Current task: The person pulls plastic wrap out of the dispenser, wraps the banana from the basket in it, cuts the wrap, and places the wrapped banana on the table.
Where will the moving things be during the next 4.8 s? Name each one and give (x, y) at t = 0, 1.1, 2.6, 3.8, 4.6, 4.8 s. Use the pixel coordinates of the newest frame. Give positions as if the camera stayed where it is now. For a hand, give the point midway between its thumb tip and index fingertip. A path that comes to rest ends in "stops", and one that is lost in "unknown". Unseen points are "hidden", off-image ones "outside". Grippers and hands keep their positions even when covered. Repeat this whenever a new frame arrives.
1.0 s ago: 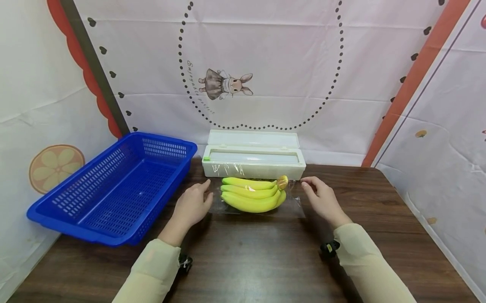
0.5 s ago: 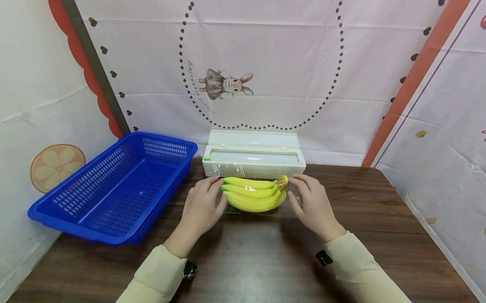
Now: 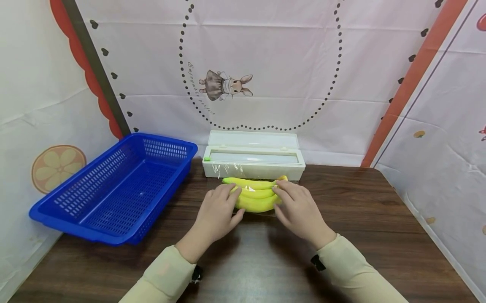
left hand: (238, 199) (248, 203) (247, 201) stops
right hand: (272, 197) (257, 208) (251, 198) stops

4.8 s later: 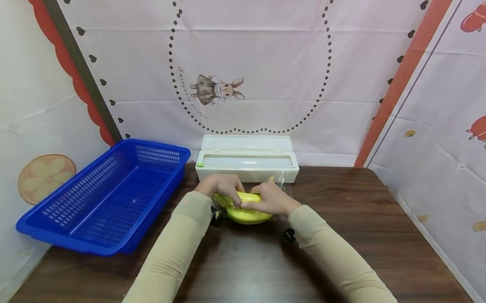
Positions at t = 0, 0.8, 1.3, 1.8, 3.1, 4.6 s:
bunch of yellow bananas: (248, 206) (250, 202) (249, 200) stops
left hand: (237, 207) (244, 200) (242, 205) (241, 201) (243, 198) (245, 198)
right hand: (245, 206) (246, 199) (245, 196) (247, 195) (253, 200) (253, 196)

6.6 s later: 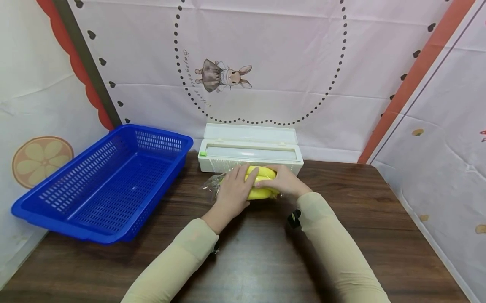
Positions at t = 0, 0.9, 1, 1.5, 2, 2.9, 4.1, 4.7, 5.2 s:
left hand: (251, 187) (253, 180) (253, 179) (251, 175) (251, 176) (252, 179) (251, 182) (251, 187) (252, 189)

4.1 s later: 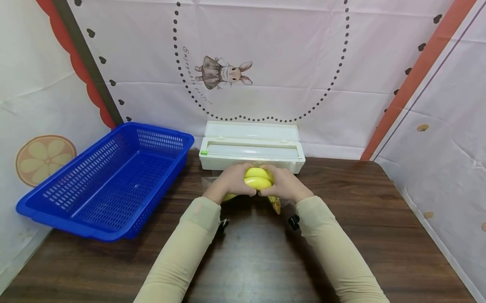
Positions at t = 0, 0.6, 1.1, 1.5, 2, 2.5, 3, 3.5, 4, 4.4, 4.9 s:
left hand: (253, 179) (253, 185) (253, 187) (253, 185) (252, 178) (251, 180) (249, 178) (248, 176) (241, 171) (233, 169) (223, 167)
right hand: (256, 180) (255, 184) (256, 186) (256, 185) (256, 181) (255, 183) (255, 182) (255, 179) (253, 178) (250, 176) (245, 169)

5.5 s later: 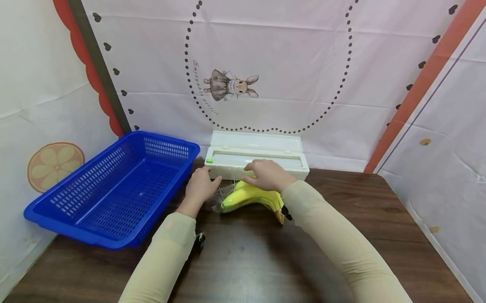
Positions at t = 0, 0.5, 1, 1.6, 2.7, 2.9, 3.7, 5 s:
left hand: (213, 173) (208, 167) (208, 166) (208, 165) (204, 168) (205, 166) (207, 165) (208, 163)
right hand: (240, 175) (233, 172) (226, 168) (214, 163) (208, 170) (209, 171) (208, 171) (215, 170)

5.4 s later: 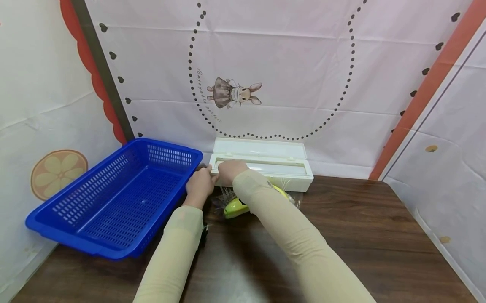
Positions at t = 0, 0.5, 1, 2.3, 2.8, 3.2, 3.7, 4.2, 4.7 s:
right hand: (221, 177) (224, 179) (228, 180) (234, 179) (233, 177) (236, 175) (238, 174) (241, 174) (243, 173)

